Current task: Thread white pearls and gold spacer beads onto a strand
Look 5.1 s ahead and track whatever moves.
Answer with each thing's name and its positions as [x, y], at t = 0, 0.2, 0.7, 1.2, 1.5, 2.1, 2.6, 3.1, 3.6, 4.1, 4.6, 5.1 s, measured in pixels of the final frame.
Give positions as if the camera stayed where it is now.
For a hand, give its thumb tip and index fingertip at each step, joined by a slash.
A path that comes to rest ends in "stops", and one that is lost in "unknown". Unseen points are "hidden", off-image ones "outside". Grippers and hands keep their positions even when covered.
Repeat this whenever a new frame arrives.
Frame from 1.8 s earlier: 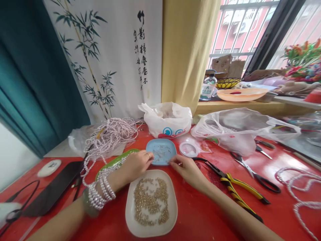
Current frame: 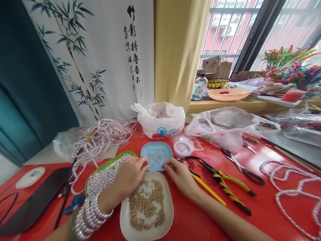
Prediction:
clear thread with pearls and gold beads: [180, 159] [179, 159] [161, 171] stops
left hand: [147, 165]/[147, 166] [150, 163]/[151, 165] [154, 165]/[153, 163] [156, 167]/[153, 165] [156, 169]/[153, 166] stops
right hand: [166, 165]/[163, 170] [165, 166]/[163, 170] [163, 170]/[163, 176] [164, 174]/[164, 181] stops

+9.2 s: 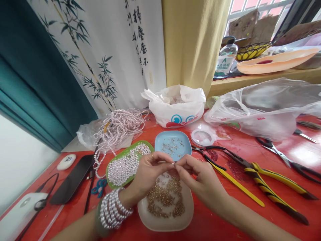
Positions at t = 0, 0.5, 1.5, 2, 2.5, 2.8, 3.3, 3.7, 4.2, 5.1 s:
clear thread with pearls and gold beads: [175, 163] [170, 160] [201, 161] [192, 156] [200, 162] [201, 160] [168, 138] [178, 154] [161, 133] [176, 155]
left hand: [175, 164]/[172, 162] [169, 157]/[167, 156] [137, 111]/[136, 112] [134, 118]/[134, 117] [161, 124]/[159, 127] [166, 129]/[163, 131] [160, 124]/[169, 123] [182, 144]/[186, 148] [158, 121]/[161, 123] [181, 142]/[186, 146]
right hand: [179, 166]/[177, 174] [173, 162]/[172, 164] [198, 151]/[197, 157] [197, 150]/[196, 155] [207, 153]/[204, 159] [190, 143]/[183, 145] [171, 139]/[166, 146] [189, 73]/[179, 74] [165, 136]/[161, 138] [190, 103]/[183, 104]

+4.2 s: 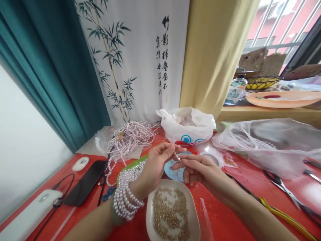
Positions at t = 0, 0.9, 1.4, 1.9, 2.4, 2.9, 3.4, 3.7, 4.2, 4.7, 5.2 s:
clear thread with pearls and gold beads: [178, 157] [189, 180] [196, 184] [202, 188] [212, 190] [219, 202] [203, 174] [204, 175] [205, 177] [203, 174] [201, 173]
left hand: [176, 146]/[178, 149] [194, 168]/[198, 173] [201, 189]/[203, 181] [204, 201]/[207, 191] [207, 214]/[213, 220] [204, 229]/[211, 234] [164, 165]/[170, 166] [159, 170]/[160, 169] [159, 165]/[160, 165] [156, 165]/[158, 166] [172, 187]/[176, 190]
right hand: [181, 160]/[176, 161] [205, 136]/[199, 135] [233, 126]/[228, 123] [242, 123]/[239, 121] [255, 123]/[254, 118] [252, 125]/[248, 119] [240, 124]/[239, 113] [231, 126]/[233, 119] [221, 134]/[219, 138] [213, 170]/[217, 177] [204, 190]/[211, 196]

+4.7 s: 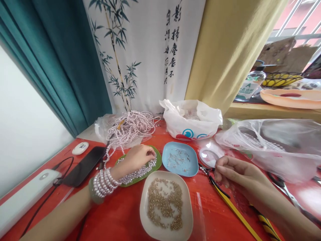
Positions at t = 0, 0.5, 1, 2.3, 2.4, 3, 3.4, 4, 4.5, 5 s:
clear thread with pearls and gold beads: [203, 169] [201, 169] [204, 175] [196, 179] [196, 180] [190, 172] [178, 168] stops
left hand: [155, 156]/[156, 157] [169, 179]/[173, 182] [173, 184]/[172, 188] unknown
right hand: [215, 166]/[219, 174] [203, 186]/[209, 192] [220, 171]/[226, 179] [195, 180]/[200, 187] [194, 181]/[200, 187] [191, 166]/[193, 171] [181, 167]/[182, 173] [180, 173]/[183, 178] stops

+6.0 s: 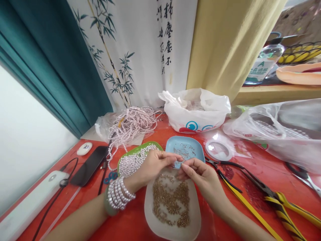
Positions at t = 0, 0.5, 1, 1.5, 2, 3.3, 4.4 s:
clear thread with pearls and gold beads: [181, 163] [183, 162] [183, 163] [181, 165] [181, 166] [182, 170] [179, 170]
left hand: [177, 158]/[181, 159] [159, 165]/[165, 169] [154, 158]/[157, 159] [152, 155]/[156, 156] [155, 156]/[157, 156] [178, 166]/[175, 162] [179, 170]/[178, 167]

